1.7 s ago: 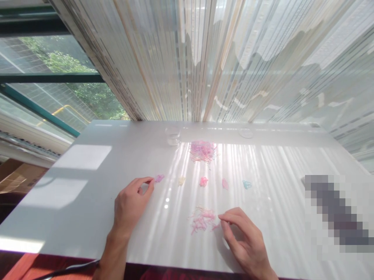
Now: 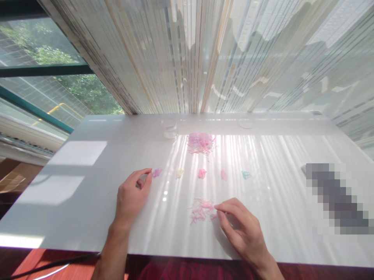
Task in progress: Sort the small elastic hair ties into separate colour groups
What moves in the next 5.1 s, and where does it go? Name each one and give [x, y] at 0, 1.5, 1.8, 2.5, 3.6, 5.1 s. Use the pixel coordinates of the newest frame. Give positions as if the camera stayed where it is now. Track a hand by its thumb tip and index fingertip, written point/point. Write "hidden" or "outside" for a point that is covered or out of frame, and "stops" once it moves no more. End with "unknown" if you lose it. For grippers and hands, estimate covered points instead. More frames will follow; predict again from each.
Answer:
yellow elastic hair tie: hidden hidden hidden [202, 197] [210, 198] [173, 176]
left hand: [148, 176]/[150, 172] [186, 219]/[188, 224] [192, 213]/[196, 217] [194, 197]/[197, 201] [201, 198]/[204, 201] [168, 179]/[171, 178]
right hand: [221, 212]/[215, 211] [203, 225]/[200, 222] [212, 211]/[208, 209] [217, 194]/[214, 194] [218, 198]/[212, 196] [250, 157]/[239, 154]

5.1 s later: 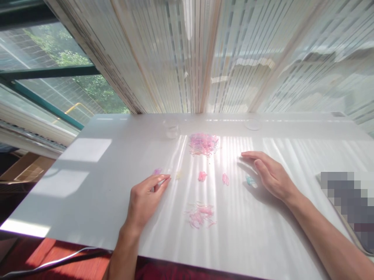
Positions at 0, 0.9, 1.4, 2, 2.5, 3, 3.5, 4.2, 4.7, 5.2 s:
yellow elastic hair tie: [171, 177] [181, 174] hidden hidden hidden hidden hidden hidden hidden hidden
yellow elastic hair tie: hidden hidden hidden [192, 202] [219, 198] [218, 196] [219, 198] stops
left hand: [165, 180]/[169, 179] [175, 177]/[177, 175] [185, 206]/[190, 200] [187, 200]/[188, 207] [212, 199]/[216, 200] [212, 203]/[216, 198] [209, 200]/[213, 201] [211, 203]/[214, 204] stops
right hand: [254, 161]/[242, 157] [251, 162]/[241, 161] [248, 167]/[239, 164] [244, 171]/[238, 167] [224, 202]/[221, 194] [225, 200]/[220, 199] [227, 203]/[222, 199] [227, 203]/[224, 203] stops

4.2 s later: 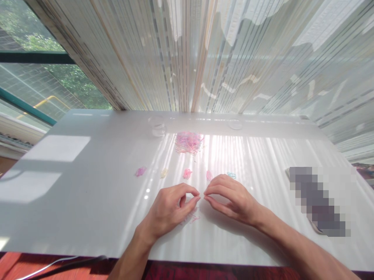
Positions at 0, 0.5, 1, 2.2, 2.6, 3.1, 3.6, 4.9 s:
yellow elastic hair tie: [202, 194] [202, 195] [202, 195] [164, 173] [164, 173] hidden hidden hidden
left hand: [194, 199]/[197, 199] [193, 198]/[197, 199] [195, 196]/[198, 198] [159, 176]/[161, 177] [160, 176]/[160, 174] [163, 184]/[165, 179] [178, 199]/[180, 206] [190, 201]/[195, 201]
right hand: [208, 198]/[205, 198] [208, 200]/[206, 198] [207, 199]/[206, 196] [218, 182]/[213, 184] [218, 183]/[213, 184] [216, 187]/[210, 189] [209, 195]/[205, 198] [207, 200]/[205, 201]

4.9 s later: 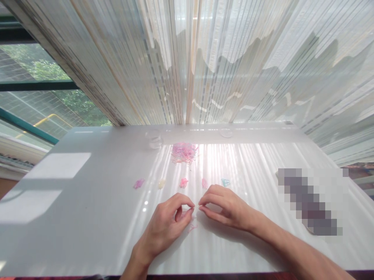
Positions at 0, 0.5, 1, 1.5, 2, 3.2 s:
yellow elastic hair tie: [196, 205] [197, 208] [196, 207] [197, 207] [197, 206] [154, 183]
left hand: [187, 210]/[191, 210] [190, 211]/[194, 212] [189, 211]/[192, 212] [189, 211]/[193, 210] [192, 210]/[195, 211] [150, 186]/[152, 185]
right hand: [202, 208]/[200, 209] [201, 209]/[199, 211] [202, 209]/[199, 210] [203, 209]/[200, 210] [202, 211]/[200, 210] [214, 176]/[211, 167]

